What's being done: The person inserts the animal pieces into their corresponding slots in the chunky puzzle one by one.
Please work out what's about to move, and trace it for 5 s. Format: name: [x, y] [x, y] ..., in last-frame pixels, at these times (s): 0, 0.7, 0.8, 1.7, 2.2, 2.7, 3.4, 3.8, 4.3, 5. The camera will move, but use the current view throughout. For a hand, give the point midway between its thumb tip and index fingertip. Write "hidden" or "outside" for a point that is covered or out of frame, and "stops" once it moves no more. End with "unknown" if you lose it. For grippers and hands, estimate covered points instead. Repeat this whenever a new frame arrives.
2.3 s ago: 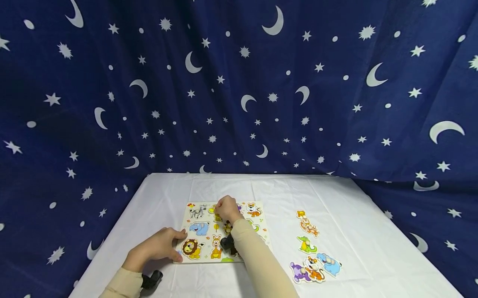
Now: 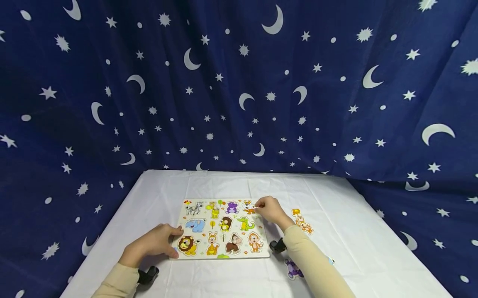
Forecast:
orange kangaroo puzzle piece: [297, 214] [297, 214] [297, 214] [297, 214] [297, 214] [298, 215] [299, 221] [298, 225] [293, 223] [287, 221]
right hand: [261, 210] [292, 209] [296, 210] [305, 220] [304, 220] [307, 222] [306, 223] [307, 224] [303, 223] [290, 222]

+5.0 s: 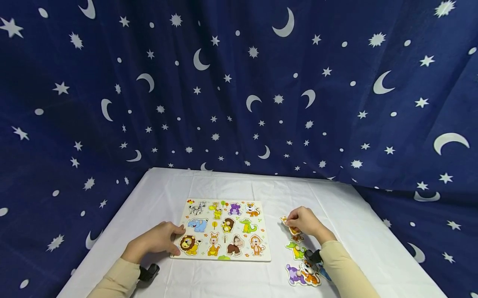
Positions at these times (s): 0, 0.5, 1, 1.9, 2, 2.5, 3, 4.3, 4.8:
orange kangaroo puzzle piece: [290, 225] [284, 226] [277, 227] [258, 233] [257, 233] [248, 232] [241, 232] [226, 234] [219, 241]
right hand: [293, 226] [286, 227] [279, 228] [261, 232] [259, 233] [251, 233] [243, 232] [226, 235] [220, 240]

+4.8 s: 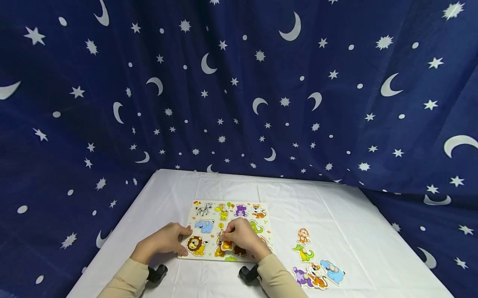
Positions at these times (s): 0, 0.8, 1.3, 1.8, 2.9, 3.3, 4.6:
right hand: [227, 242] [222, 248] [222, 248] [221, 248] [230, 247] [242, 245] [284, 231]

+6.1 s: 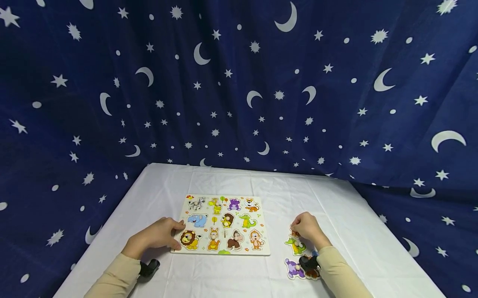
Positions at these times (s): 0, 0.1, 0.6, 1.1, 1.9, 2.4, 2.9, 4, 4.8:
monkey puzzle piece: [295, 230] [295, 230] [291, 231] [286, 231] [276, 234] [265, 237] [258, 239] stops
right hand: [298, 231] [298, 231] [296, 229] [290, 231] [278, 233] [267, 237] [260, 240] [258, 244] [258, 244]

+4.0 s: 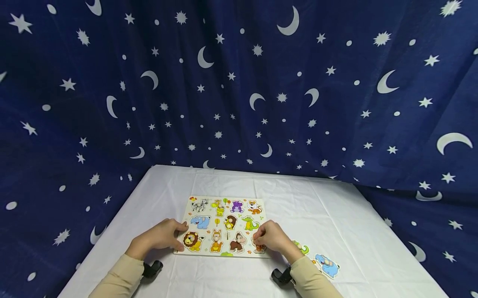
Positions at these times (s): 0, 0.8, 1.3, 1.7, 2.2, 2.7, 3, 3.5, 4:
right hand: [260, 246] [260, 246] [279, 241] [292, 240] [301, 245] [299, 255] [300, 263] [304, 273] [302, 274]

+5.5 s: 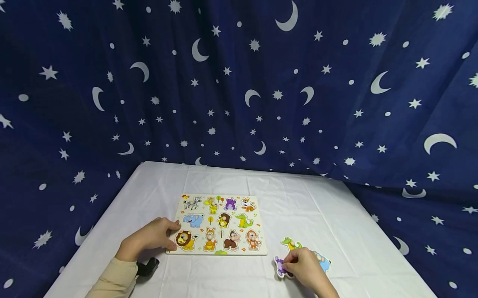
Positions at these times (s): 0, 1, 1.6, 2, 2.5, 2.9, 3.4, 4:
purple hippo puzzle piece: [282, 267] [275, 265] [273, 264] [272, 263] [271, 260] [270, 255] [270, 250] [267, 245]
right hand: [288, 271] [282, 267] [280, 264] [279, 263] [277, 260] [277, 256] [276, 251] [275, 245]

